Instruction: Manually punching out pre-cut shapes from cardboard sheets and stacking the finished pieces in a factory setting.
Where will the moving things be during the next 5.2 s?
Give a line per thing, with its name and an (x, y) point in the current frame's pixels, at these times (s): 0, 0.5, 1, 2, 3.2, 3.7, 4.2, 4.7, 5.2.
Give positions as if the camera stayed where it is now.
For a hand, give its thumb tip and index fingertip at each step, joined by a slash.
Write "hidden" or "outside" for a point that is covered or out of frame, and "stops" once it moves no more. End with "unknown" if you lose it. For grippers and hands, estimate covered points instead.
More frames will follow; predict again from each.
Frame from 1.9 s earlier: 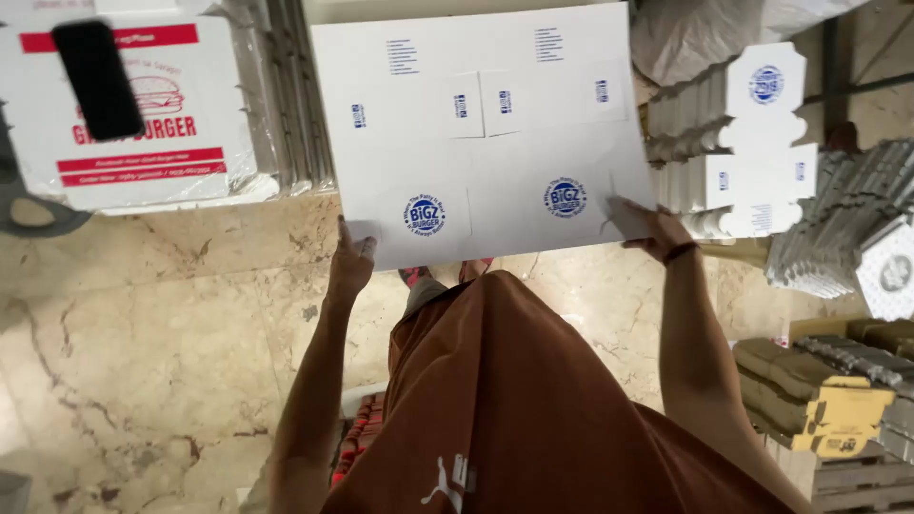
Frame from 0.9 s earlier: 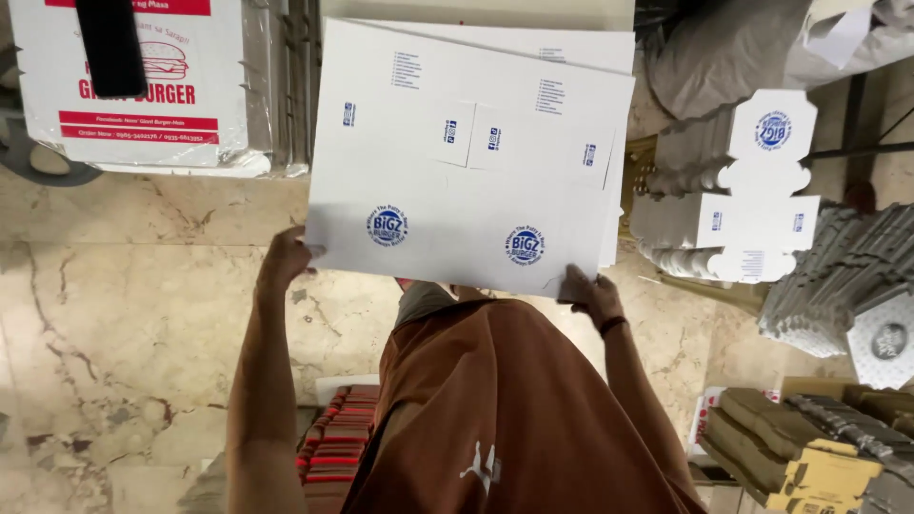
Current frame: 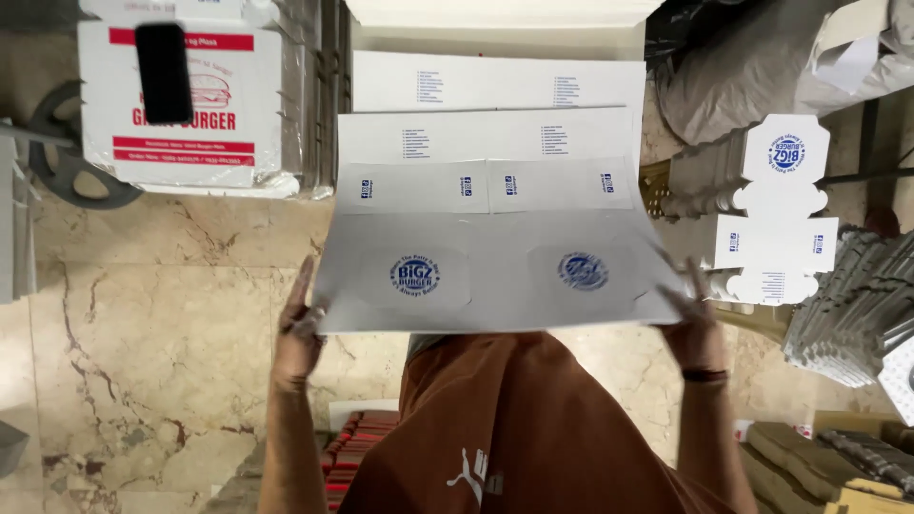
stack of white die-cut cardboard sheets: (488, 214) (474, 127) (463, 150) (480, 204) (475, 213) (481, 206) (478, 208) stops
left hand: (325, 305)/(314, 270) (141, 14)/(196, 18) (143, 188)/(178, 142) (558, 286)/(586, 234) (586, 225)/(568, 165) (569, 220)/(575, 167) (569, 211)/(595, 188) (576, 208)/(607, 181) (512, 266)/(548, 231)
right hand: (675, 285)/(666, 275) (876, 69)/(837, 70) (835, 228)/(829, 188) (586, 302)/(574, 306) (607, 259)/(597, 255) (609, 242)/(614, 264) (606, 176)/(613, 195) (599, 160)/(622, 171) (658, 324)/(637, 315)

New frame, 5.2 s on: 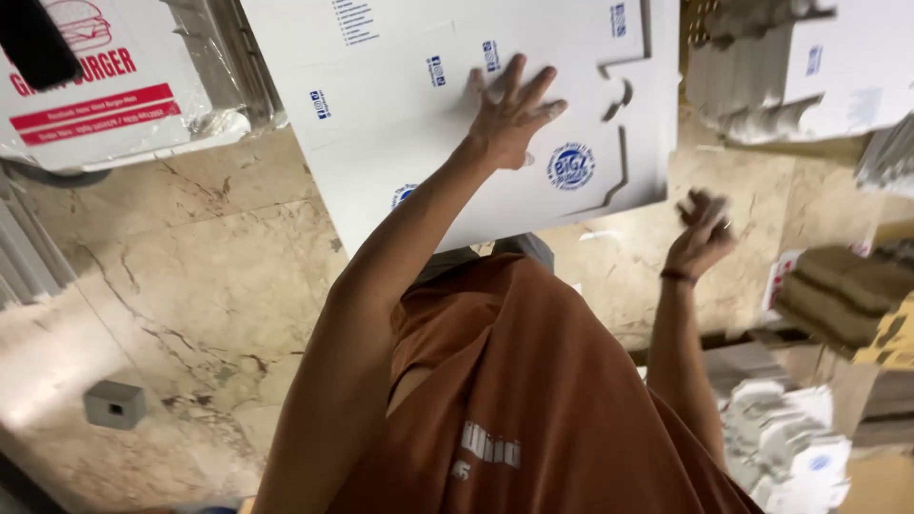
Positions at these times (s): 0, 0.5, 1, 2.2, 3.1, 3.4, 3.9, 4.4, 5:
stack of white die-cut cardboard sheets: (464, 93) (461, 112) (469, 118) (468, 119) (464, 131) (443, 128) (495, 95) (484, 93) (466, 97)
left hand: (525, 157)/(564, 100) (559, 197)/(560, 93) (499, 200)/(513, 162) (444, 211)/(437, 140) (411, 204)/(414, 126) (317, 207)/(328, 211) (348, 217)/(351, 213) (355, 200)/(375, 205) (376, 216)/(392, 206)
right hand: (716, 194)/(688, 185) (512, 216)/(504, 246) (509, 261)/(493, 265) (465, 225)/(455, 237) (367, 256)/(362, 283) (334, 277)/(337, 279) (377, 208)/(407, 213) (371, 193)/(402, 207) (344, 172)/(388, 180)

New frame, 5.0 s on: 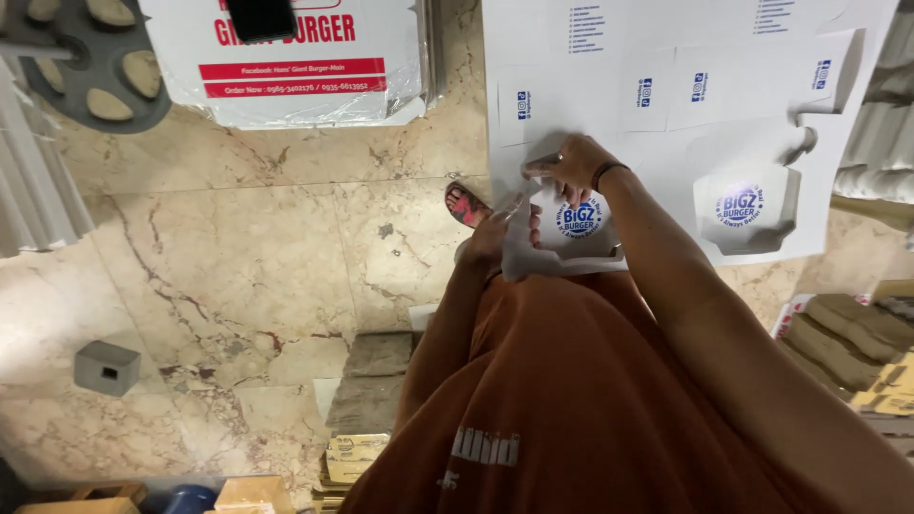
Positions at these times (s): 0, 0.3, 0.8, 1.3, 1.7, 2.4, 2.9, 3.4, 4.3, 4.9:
stack of white die-cut cardboard sheets: (678, 121) (676, 121) (683, 117) (695, 121) (686, 132) (672, 128) (678, 115) (684, 123) (697, 123) (698, 125)
left hand: (533, 218)/(546, 210) (535, 204)/(544, 218) (558, 178)/(556, 185) (579, 161)/(566, 154) (549, 266)/(555, 252) (594, 214)/(570, 175) (692, 140)/(755, 76) (689, 143)/(757, 73) (609, 154)/(616, 72) (624, 149)/(619, 72)
right hand: (526, 172)/(562, 186) (530, 172)/(560, 182) (554, 168)/(564, 185) (563, 123)/(540, 114) (683, 184)/(703, 203) (671, 202)/(687, 219) (692, 184)/(673, 197) (671, 192)/(710, 218) (665, 179)/(690, 201) (661, 186)/(702, 212)

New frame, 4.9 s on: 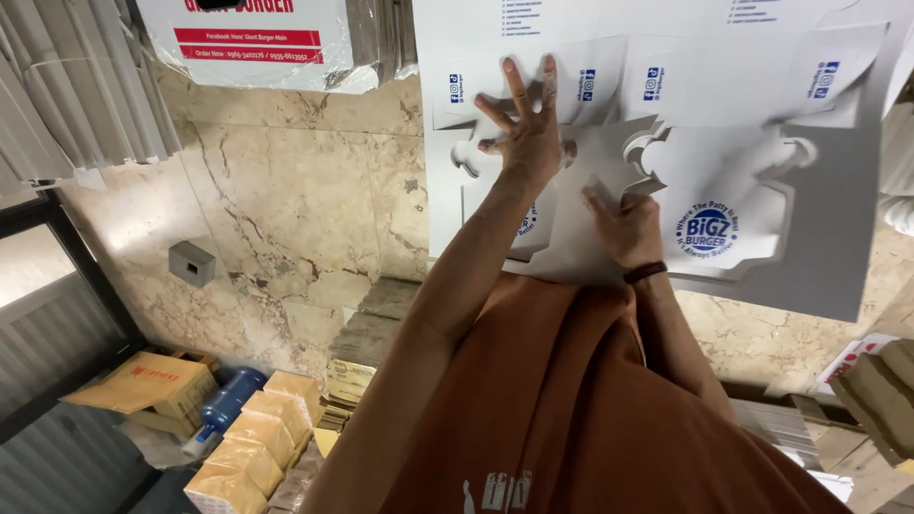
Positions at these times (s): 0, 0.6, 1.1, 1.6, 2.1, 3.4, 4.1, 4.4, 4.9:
stack of white die-cut cardboard sheets: (636, 128) (629, 127) (650, 115) (617, 95) (619, 126) (596, 87) (592, 100) (605, 109) (606, 108)
left hand: (565, 144)/(547, 61) (531, 124)/(556, 52) (637, 88)/outside unknown
right hand: (588, 191)/(622, 226) (614, 197)/(610, 211) (621, 172)/(624, 200) (606, 195)/(628, 205) (626, 235)/(616, 222) unknown

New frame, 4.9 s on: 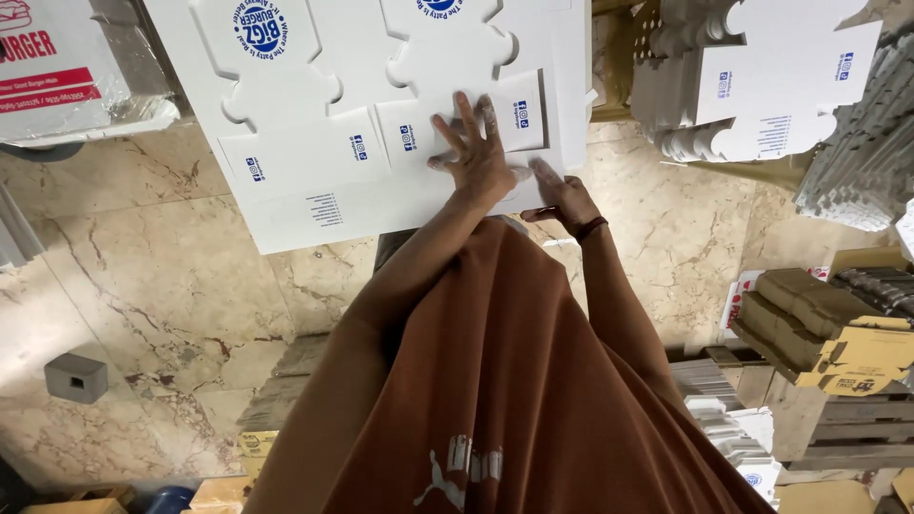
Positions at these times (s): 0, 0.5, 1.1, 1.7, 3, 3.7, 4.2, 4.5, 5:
stack of white die-cut cardboard sheets: (371, 93) (368, 85) (377, 104) (356, 97) (327, 71) (337, 97) (361, 88) stops
white BigZ Burger box cutout: hidden hidden hidden hidden (443, 53) (653, 199) outside (806, 29) (740, 76)
left hand: (531, 172)/(482, 97) (496, 180)/(488, 99) (411, 171)/(462, 136) (400, 148)/(454, 127) (436, 231)/(417, 221) (491, 230)/(487, 207) (452, 181)/(436, 157) (333, 211)/(282, 211) (309, 241)/(307, 237)
right hand: (532, 165)/(526, 172) (527, 167)/(537, 204) (509, 183)/(497, 177) (429, 190)/(435, 197) (514, 181)/(519, 183) (739, 250)/(746, 248) outside (817, 115)/(806, 118) (824, 151)/(794, 161)

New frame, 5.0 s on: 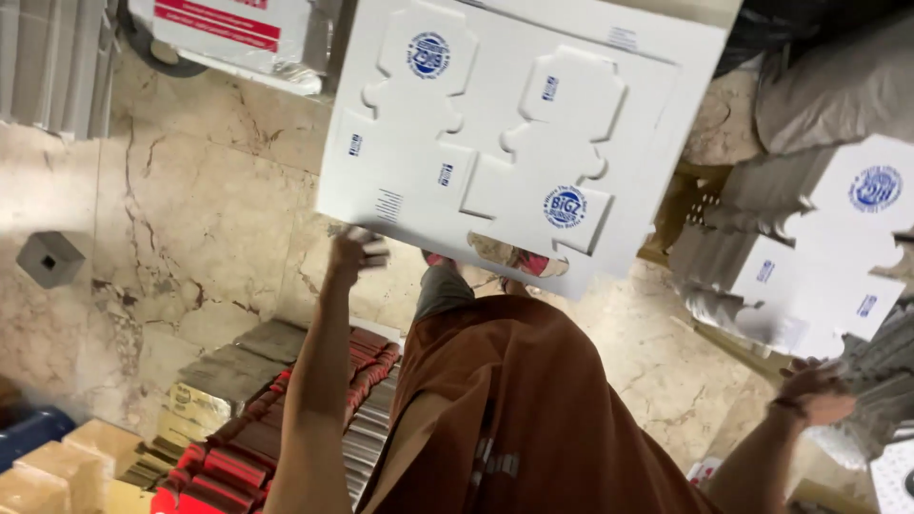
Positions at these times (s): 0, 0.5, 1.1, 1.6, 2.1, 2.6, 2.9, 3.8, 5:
stack of white die-cut cardboard sheets: (486, 143) (486, 143) (486, 143) (480, 158) (482, 162) (490, 163) (497, 166) (459, 170) (436, 148)
left hand: (371, 235)/(369, 232) (411, 225)/(401, 197) (352, 192)/(372, 170) (453, 207)/(444, 145) (444, 201)/(435, 135) (445, 225)/(438, 156) (445, 219)/(437, 151) (374, 196)/(424, 175) (397, 256)/(406, 245)
right hand: (828, 365)/(800, 363) (424, 232)/(425, 188) (354, 271)/(363, 265) (470, 233)/(468, 227) (471, 248)/(470, 236) (467, 241)/(472, 235) (459, 238)/(460, 237) (348, 222)/(342, 250) (299, 220)/(324, 212)

